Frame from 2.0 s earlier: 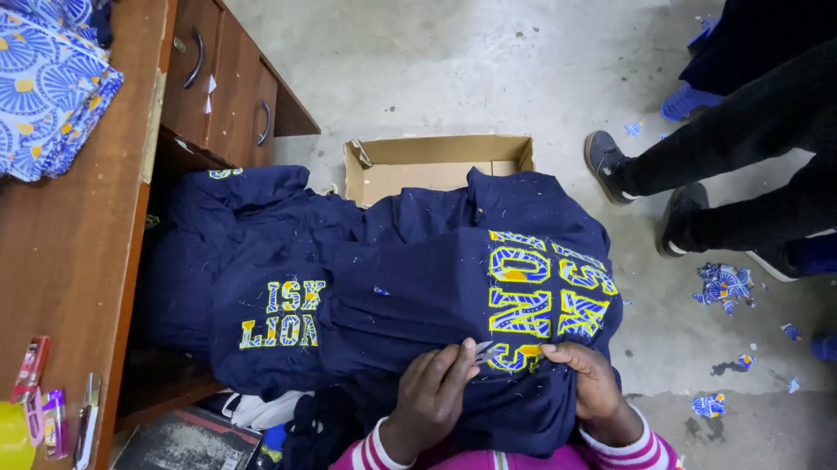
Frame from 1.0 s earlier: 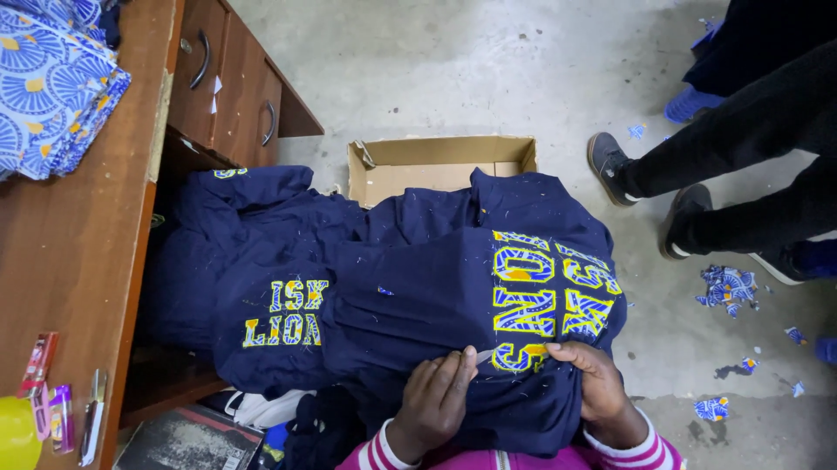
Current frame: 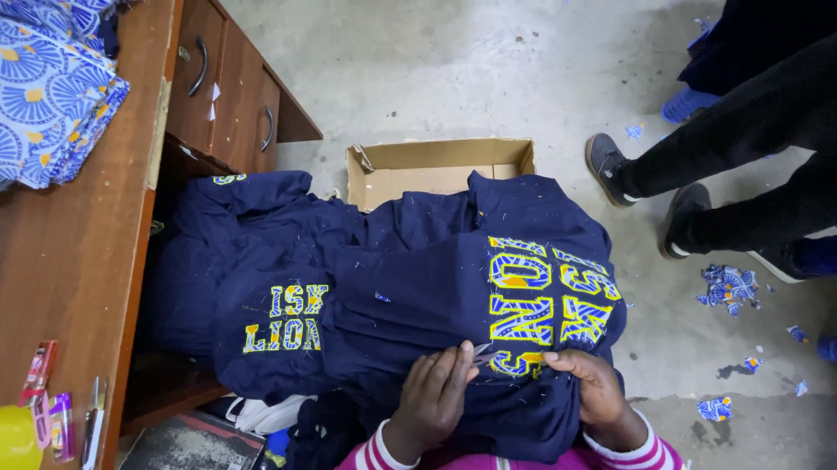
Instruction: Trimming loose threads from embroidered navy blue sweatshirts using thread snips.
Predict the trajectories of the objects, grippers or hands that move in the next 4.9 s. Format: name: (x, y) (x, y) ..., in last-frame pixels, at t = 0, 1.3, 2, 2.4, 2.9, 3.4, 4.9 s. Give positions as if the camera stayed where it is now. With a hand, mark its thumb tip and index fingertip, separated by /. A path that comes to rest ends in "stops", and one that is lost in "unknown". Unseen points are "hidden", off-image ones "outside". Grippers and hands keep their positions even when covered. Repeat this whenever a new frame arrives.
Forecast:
red-handled thread snips: (476, 354) (475, 347) (471, 353) (456, 352) (467, 352) (467, 357) (475, 344)
left hand: (473, 363)/(466, 343) (471, 358)/(469, 332) (469, 368)/(470, 340) (458, 363)/(477, 347) (472, 358)/(483, 348) (465, 365)/(481, 350) (474, 350)/(481, 331)
right hand: (556, 368)/(546, 362) (541, 374)/(533, 354) (545, 343)/(515, 329) (552, 339)/(517, 325) (557, 341)/(523, 322) (556, 335)/(527, 324) (550, 340)/(523, 328)

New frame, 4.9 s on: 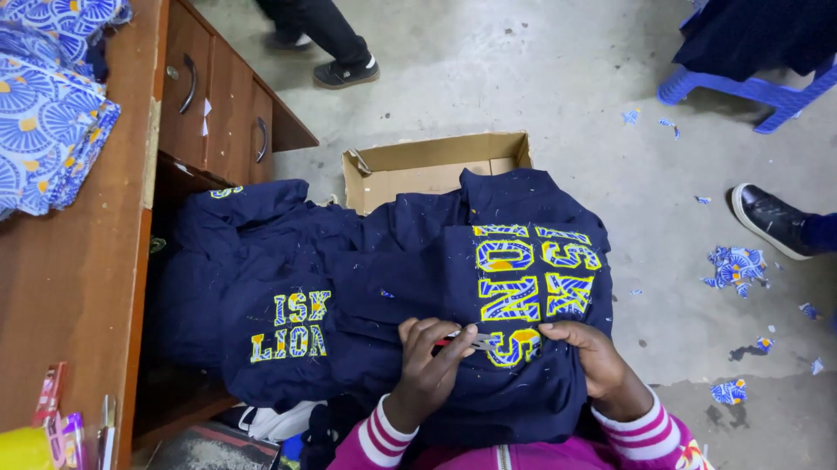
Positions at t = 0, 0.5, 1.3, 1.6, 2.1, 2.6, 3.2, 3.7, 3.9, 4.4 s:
red-handled thread snips: (471, 341) (493, 331) (472, 334) (475, 325) (464, 322) (467, 326) (471, 327) (468, 325) (464, 327) (473, 337)
left hand: (471, 347)/(475, 327) (484, 344)/(495, 323) (466, 349)/(471, 330) (474, 336)/(472, 312) (466, 329)/(464, 307) (469, 330)/(466, 312) (470, 332)/(472, 313) (467, 331)/(468, 310) (462, 332)/(463, 315) (467, 342)/(470, 327)
right hand: (548, 331)/(521, 322) (524, 341)/(501, 315) (542, 323)/(505, 301) (556, 321)/(524, 299) unknown

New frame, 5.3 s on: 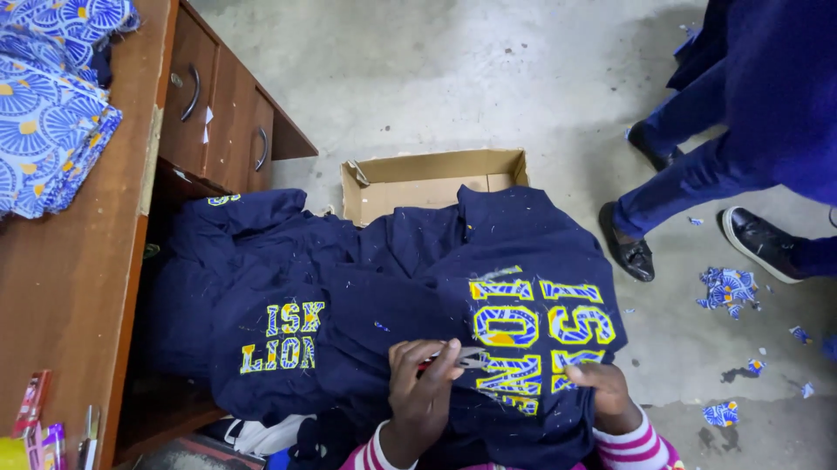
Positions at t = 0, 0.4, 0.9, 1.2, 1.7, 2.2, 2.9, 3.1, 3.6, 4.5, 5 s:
red-handled thread snips: (456, 360) (440, 335) (482, 344) (481, 348) (464, 358) (473, 356) (470, 354) (471, 353) (470, 354) stops
left hand: (464, 363)/(462, 343) (450, 344)/(445, 322) (484, 361)/(487, 336) (479, 361)/(482, 336) (472, 366)/(455, 344) (480, 364)/(464, 340) (473, 358)/(461, 340) (473, 361)/(464, 341) (471, 360)/(462, 344) stops
right hand: (567, 376)/(565, 357) (555, 376)/(538, 325) (543, 329)/(521, 316) (536, 353)/(508, 334) (556, 353)/(527, 317) (553, 358)/(524, 316) (556, 357)/(535, 322) (556, 357)/(539, 320) (556, 355)/(541, 319) (552, 368)/(540, 318) (552, 378)/(547, 331)

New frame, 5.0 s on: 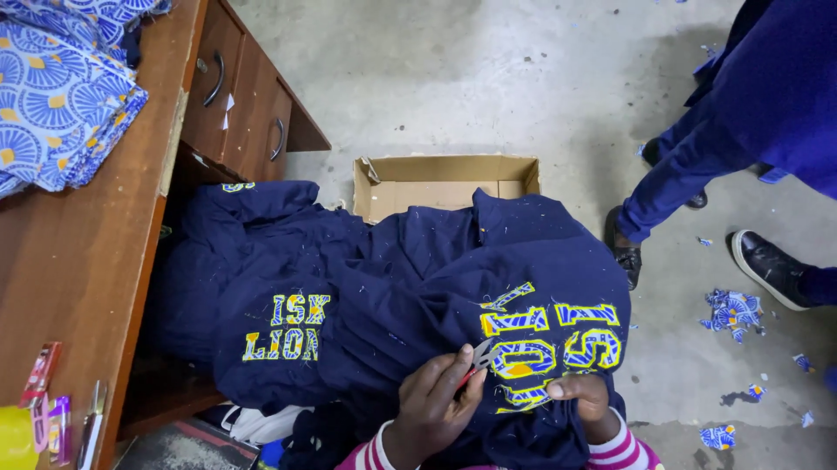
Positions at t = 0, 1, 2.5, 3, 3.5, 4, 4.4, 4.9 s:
red-handled thread snips: (475, 363) (468, 360) (505, 370) (489, 340) (509, 358) (504, 350) (502, 346) (467, 342)
navy ISK LIONS sweatshirt: (485, 339) (488, 341) (476, 329) (482, 331) (471, 331) (469, 332) (465, 330) (475, 328)
left hand: (477, 369)/(466, 345) (468, 365)/(461, 345) (502, 380)/(503, 351) (485, 351)/(485, 325) (515, 378)/(507, 345) (506, 361)/(495, 336) (502, 359)/(493, 334) (489, 360)/(491, 336)
right hand: (554, 387)/(551, 341) (561, 400)/(555, 343) (558, 325)/(533, 314) (534, 354)/(526, 315) (543, 348)/(523, 332) (528, 345)/(520, 319) (523, 347)/(516, 328) (574, 329)/(565, 302)

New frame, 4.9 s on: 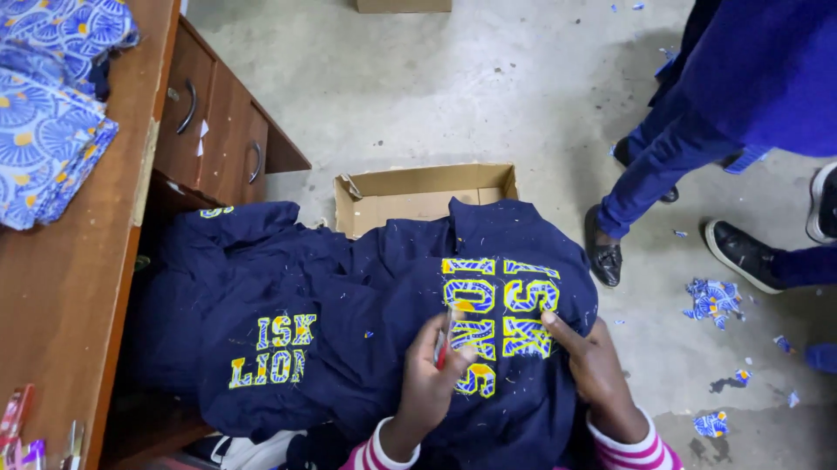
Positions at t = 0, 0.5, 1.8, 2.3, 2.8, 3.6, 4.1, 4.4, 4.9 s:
red-handled thread snips: (445, 339) (418, 276) (483, 327) (509, 341) (491, 342) (517, 409) (526, 436) (488, 363) (446, 340)
navy ISK LIONS sweatshirt: (454, 326) (452, 323) (444, 318) (440, 319) (440, 313) (443, 316) (448, 317) (445, 321) (459, 313)
left hand: (467, 355)/(468, 331) (438, 284)/(435, 241) (498, 325)/(512, 322) (513, 341)/(521, 336) (493, 342)/(504, 339) (532, 420)/(555, 410) (538, 441)/(564, 443) (487, 370)/(508, 365) (450, 360)/(449, 319)
right hand: (547, 316)/(537, 292) (527, 351)/(507, 306) (532, 360)/(515, 340) (526, 356)/(511, 334) (534, 314)/(513, 298) (544, 278)/(537, 269) (532, 320)/(523, 298) (530, 325)/(516, 300) (548, 340)/(535, 324)

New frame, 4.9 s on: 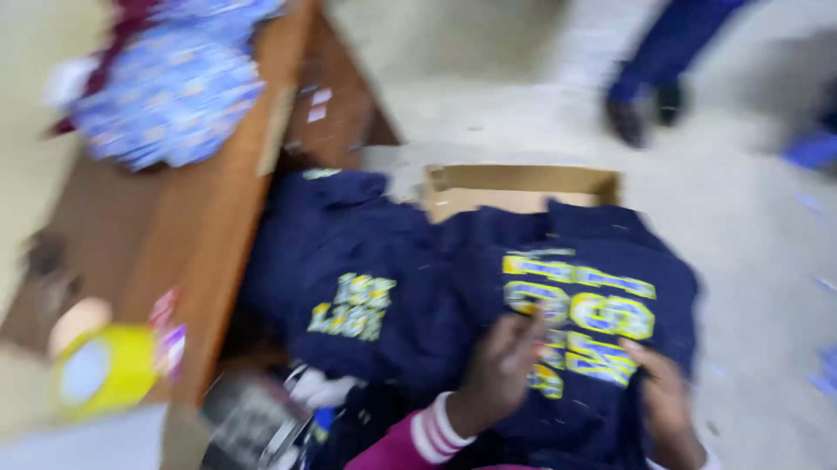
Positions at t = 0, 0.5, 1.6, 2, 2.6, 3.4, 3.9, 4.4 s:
red-handled thread snips: (539, 333) (546, 340) (562, 349) (557, 345) (560, 336) (566, 341) (577, 344) (576, 346)
navy ISK LIONS sweatshirt: (539, 320) (542, 323) (530, 330) (522, 329) (526, 329) (525, 325) (530, 320) (534, 321)
left hand: (537, 353)/(548, 312) (529, 354)/(546, 329) (550, 355)/(567, 329) (539, 353)/(560, 327) (551, 352)/(559, 318) (552, 357)/(569, 324) (565, 363)/(578, 327) (564, 364)/(578, 329)
right hand: (634, 371)/(622, 351) (644, 363)/(633, 349) (626, 389)/(617, 376) (618, 381)/(610, 359) (622, 401)/(608, 392) (617, 388)/(610, 367) (613, 376)/(631, 316) (618, 377)/(638, 314)

